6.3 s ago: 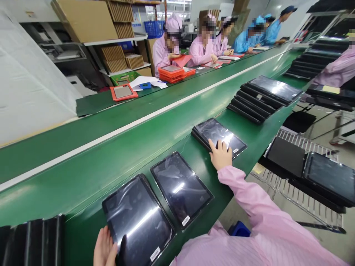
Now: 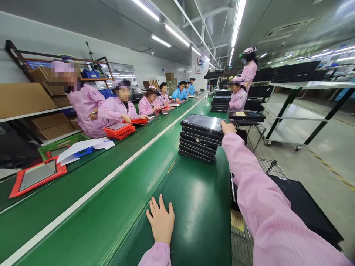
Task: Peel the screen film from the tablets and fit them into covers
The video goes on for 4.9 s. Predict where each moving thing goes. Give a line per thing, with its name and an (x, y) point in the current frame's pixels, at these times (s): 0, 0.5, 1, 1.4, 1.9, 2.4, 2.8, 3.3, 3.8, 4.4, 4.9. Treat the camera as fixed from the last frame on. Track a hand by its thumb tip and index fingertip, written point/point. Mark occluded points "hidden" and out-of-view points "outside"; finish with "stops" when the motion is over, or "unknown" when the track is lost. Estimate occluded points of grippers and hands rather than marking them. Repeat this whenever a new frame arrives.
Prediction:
right hand: (221, 120)/(223, 119) (220, 129)/(223, 127) (216, 127)/(219, 125) (205, 153)/(218, 147) (207, 156)/(210, 153) (209, 155)/(211, 153) (209, 155)/(212, 153) (205, 161)/(214, 151) stops

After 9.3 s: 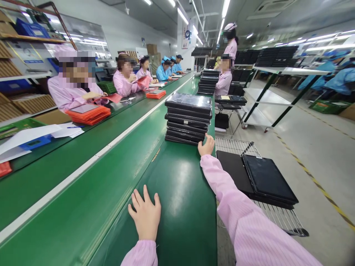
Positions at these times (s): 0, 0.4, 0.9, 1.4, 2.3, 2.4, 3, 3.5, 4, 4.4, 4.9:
right hand: (202, 142)/(205, 134) (203, 142)/(205, 135) (198, 135)/(206, 125) (196, 138)/(204, 128) (200, 138)/(203, 136) (200, 138)/(203, 136) (199, 138)/(203, 136) (194, 145)/(199, 141) (189, 145)/(195, 137) (189, 145)/(194, 137) (191, 141)/(197, 129)

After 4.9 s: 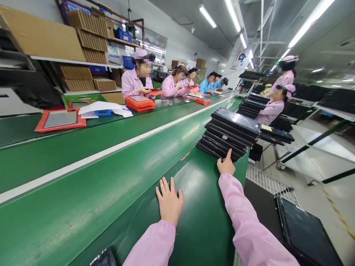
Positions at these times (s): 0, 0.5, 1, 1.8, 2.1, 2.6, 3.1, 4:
left hand: (178, 190)/(172, 178) (176, 192)/(170, 180) (176, 192)/(169, 181) (175, 191)/(169, 180) (175, 192)/(169, 180) (175, 191)/(169, 180) (175, 191)/(170, 180) (114, 252)/(119, 223)
right hand: (221, 159)/(232, 150) (218, 161)/(229, 152) (219, 157)/(226, 153) (227, 152)/(237, 145) (228, 151)/(241, 144) (232, 145)/(243, 135) (238, 139)/(247, 130) (197, 212)/(204, 200)

